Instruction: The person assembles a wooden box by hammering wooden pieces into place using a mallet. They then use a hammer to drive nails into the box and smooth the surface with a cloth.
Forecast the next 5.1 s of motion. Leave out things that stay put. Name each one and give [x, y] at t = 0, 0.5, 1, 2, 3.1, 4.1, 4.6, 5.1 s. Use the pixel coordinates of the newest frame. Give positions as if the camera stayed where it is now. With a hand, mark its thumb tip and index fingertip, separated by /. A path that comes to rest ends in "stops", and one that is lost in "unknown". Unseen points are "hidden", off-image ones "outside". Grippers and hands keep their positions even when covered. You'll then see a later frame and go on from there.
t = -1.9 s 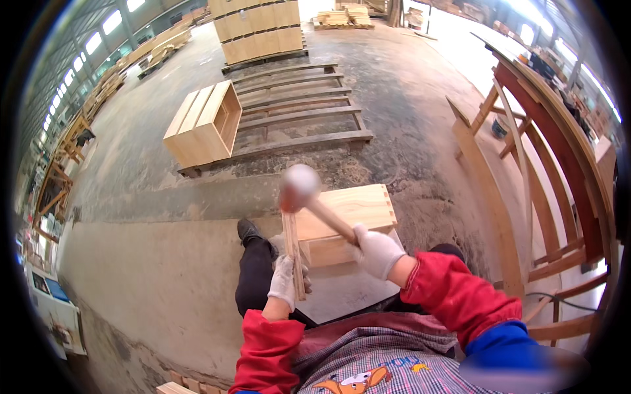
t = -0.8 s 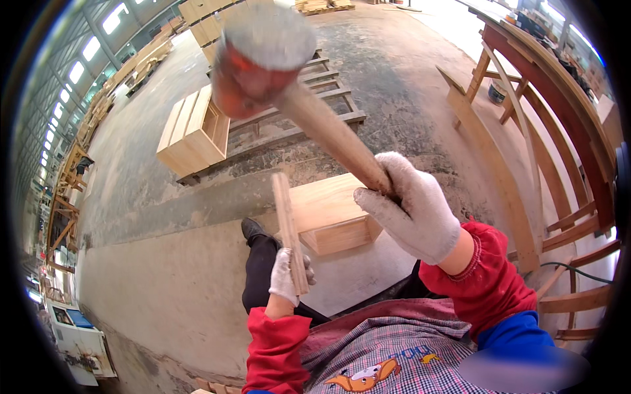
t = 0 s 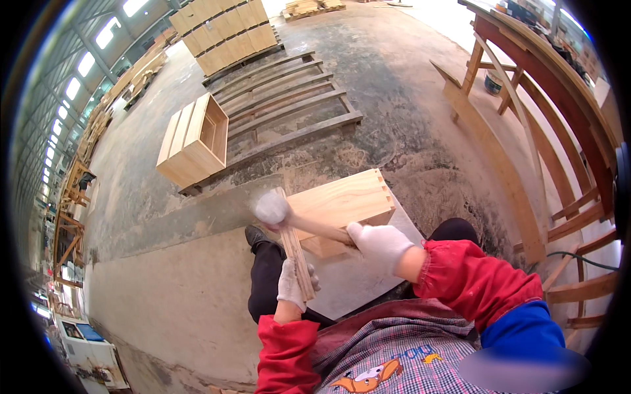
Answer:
red-headed mallet with wooden handle: [290, 218] [266, 135] [273, 187] [403, 163] [466, 113] [436, 162] [488, 128] [451, 157]
long wooden striking block: [293, 246] [277, 234] [283, 242] [331, 220] [384, 206] [393, 204] [391, 203] [402, 202]
left hand: [286, 257]/[303, 260] [273, 247]/[290, 252] [276, 246]/[292, 253] [330, 237]/[337, 242] [392, 219]/[392, 227] [401, 221]/[399, 225] [396, 218]/[395, 223] [405, 223]/[403, 224]
right hand: [344, 244]/[355, 233] [339, 199]/[350, 184] [324, 216]/[332, 203] [427, 220]/[432, 225] [454, 198]/[457, 195] [447, 223]/[453, 217] [466, 205]/[468, 201] [461, 210]/[463, 214]

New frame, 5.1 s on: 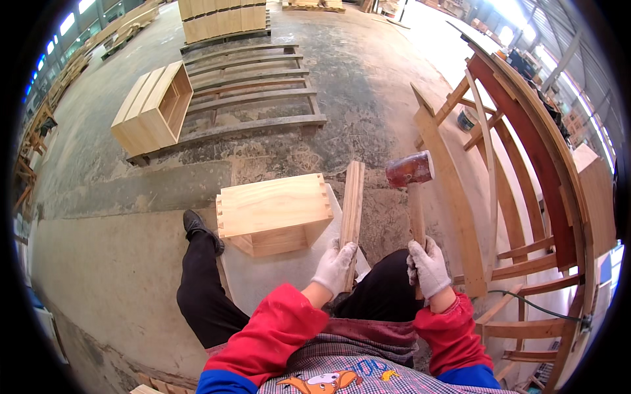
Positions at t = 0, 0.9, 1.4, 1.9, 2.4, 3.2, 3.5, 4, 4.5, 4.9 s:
red-headed mallet with wooden handle: [413, 187] [368, 135] [334, 195] [557, 118] [345, 197] [338, 54] [224, 149] [209, 218] [353, 139] [352, 143]
long wooden striking block: [351, 222] [326, 213] [320, 217] [326, 219] [323, 221] [227, 220] [228, 221] [230, 212] [302, 201] [318, 199]
left hand: [351, 244]/[348, 243] [329, 229]/[328, 234] [323, 227]/[322, 234] [333, 241]/[329, 242] [324, 238]/[323, 241] [228, 234]/[234, 239] [231, 236]/[238, 242] [234, 237]/[239, 240] [300, 220]/[300, 225] [322, 212]/[320, 218]
right hand: [412, 242]/[414, 246] [394, 209]/[399, 207] [362, 253]/[370, 248] [483, 223]/[478, 207] [370, 256]/[376, 254] [298, 196]/[299, 189] [271, 201]/[285, 201] [269, 254]/[281, 244] [383, 215]/[384, 217] [379, 206]/[383, 206]

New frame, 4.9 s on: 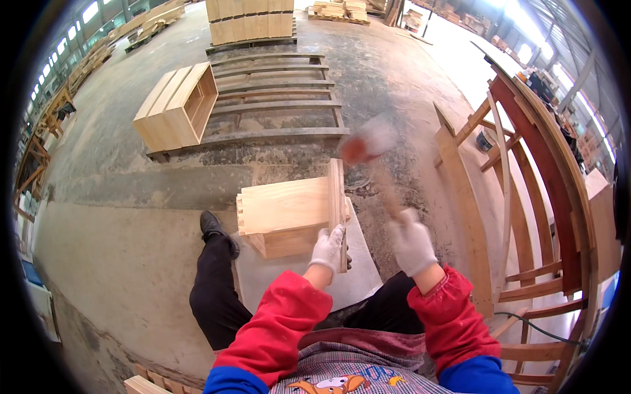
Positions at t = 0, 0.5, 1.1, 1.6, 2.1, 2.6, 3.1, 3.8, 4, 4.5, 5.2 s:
red-headed mallet with wooden handle: [376, 161] [384, 163] [325, 176] [248, 199] [236, 229] [389, 195] [355, 216] [418, 187] [447, 194] [399, 196] [363, 211]
long wooden striking block: [337, 213] [335, 213] [242, 231] [244, 233] [239, 240] [271, 258] [354, 242] [269, 186] [256, 203] [259, 263] [251, 280]
dovetailed wooden box frame: [290, 214] [290, 214] [290, 214] [290, 214] [290, 214] [290, 214] [277, 213] [300, 208] [339, 207] [296, 225] [291, 234]
left hand: [341, 226]/[338, 231] [338, 225]/[336, 232] [245, 245]/[249, 249] [243, 243]/[246, 248] [235, 240]/[239, 247] [282, 290]/[272, 278] [338, 266]/[331, 247] [282, 209]/[275, 205] [258, 217]/[270, 212] [247, 261]/[266, 267] [234, 260]/[247, 263]
right hand: [398, 223]/[401, 223] [393, 225]/[395, 228] [361, 244]/[364, 249] [293, 242]/[301, 237] [286, 271]/[299, 264] [386, 245]/[387, 252] [370, 263]/[372, 263] [405, 250]/[399, 250] [431, 238]/[425, 240] [394, 239]/[389, 245] [372, 255]/[374, 259]

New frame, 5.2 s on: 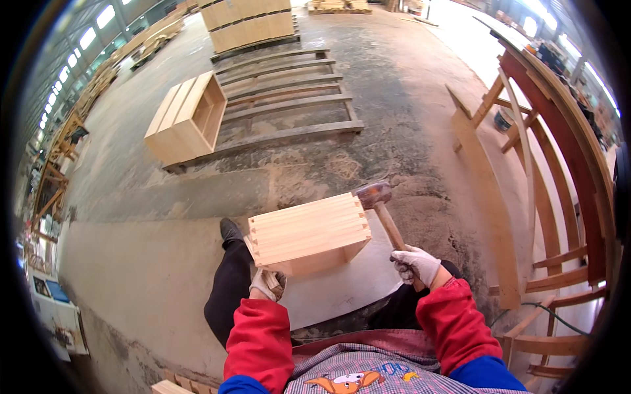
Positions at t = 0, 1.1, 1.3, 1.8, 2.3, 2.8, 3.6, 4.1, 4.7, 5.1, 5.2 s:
red-headed mallet with wooden handle: [379, 207] [283, 135] [260, 203] [269, 223] [257, 241] [418, 164] [475, 141] [450, 164] [381, 196] [395, 220] [396, 212]
long wooden striking block: [272, 283] [261, 255] [259, 258] [259, 259] [254, 273] [343, 231] [353, 232] [370, 238] [360, 240] [362, 236] [355, 237]
left hand: [254, 264]/[267, 267] [263, 270]/[272, 276] [263, 271]/[274, 278] [260, 269]/[269, 275] [249, 271]/[261, 278] [342, 249]/[343, 254] [357, 245]/[357, 253] [371, 252]/[368, 259] [364, 250]/[361, 258] stops
right hand: [391, 254]/[394, 257] [309, 251]/[319, 234] [313, 256]/[323, 245] [321, 272]/[333, 261] [317, 286]/[328, 274] [438, 258]/[439, 252] [439, 248]/[445, 238] [468, 251]/[469, 248] [424, 260]/[435, 254] [421, 272]/[429, 265] [421, 268]/[429, 266]

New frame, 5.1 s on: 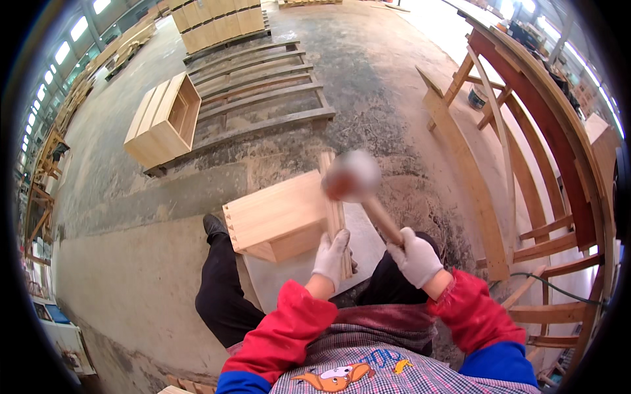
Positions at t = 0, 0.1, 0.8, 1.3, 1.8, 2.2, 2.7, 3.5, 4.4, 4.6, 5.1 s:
red-headed mallet with wooden handle: [365, 195] [366, 188] [509, 91] [373, 153] [349, 140] [399, 63] [393, 167] [384, 172] hidden hidden hidden
long wooden striking block: [336, 215] [330, 216] [331, 213] [331, 213] [325, 200] [322, 209] [321, 207] [326, 211] [288, 237] [297, 240] [298, 261]
left hand: [342, 230]/[339, 237] [338, 229]/[335, 235] [342, 228]/[338, 234] [337, 224]/[338, 233] [328, 212]/[335, 226] [326, 220]/[333, 234] [321, 217]/[330, 231] [316, 219]/[325, 234] [279, 268]/[288, 275] [282, 270]/[292, 276] [286, 291]/[295, 295]
right hand: [396, 243]/[404, 237] [396, 240]/[404, 238] [449, 206]/[445, 205] [407, 215]/[412, 215] [380, 193]/[388, 191] [405, 179]/[406, 182] [413, 236]/[417, 244] [400, 248]/[403, 245] [573, 335]/[569, 337] [577, 334]/[573, 334] [601, 278]/[599, 270]

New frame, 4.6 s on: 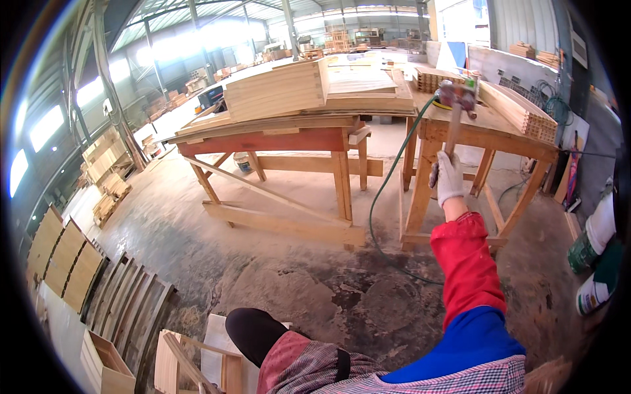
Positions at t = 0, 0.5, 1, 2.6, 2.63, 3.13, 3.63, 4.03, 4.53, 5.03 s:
red-headed mallet with wooden handle: [456, 111] [376, 89] hidden hidden hidden hidden hidden hidden hidden hidden
long wooden striking block: [187, 363] [200, 374] outside outside outside stops
dovetailed wooden box frame: [199, 362] [199, 362] [199, 362] [199, 362] [199, 362] [210, 343] [213, 342] [221, 354] [214, 346] [208, 344]
left hand: [199, 385]/[214, 386] outside outside outside outside outside outside outside unknown
right hand: [438, 149]/[437, 155] [385, 111]/[368, 115] outside [194, 327]/[197, 327] [189, 331]/[192, 329] [198, 351]/[188, 347] [203, 347]/[192, 339] [205, 355]/[193, 334] [195, 344]/[196, 342] [195, 354]/[198, 351]

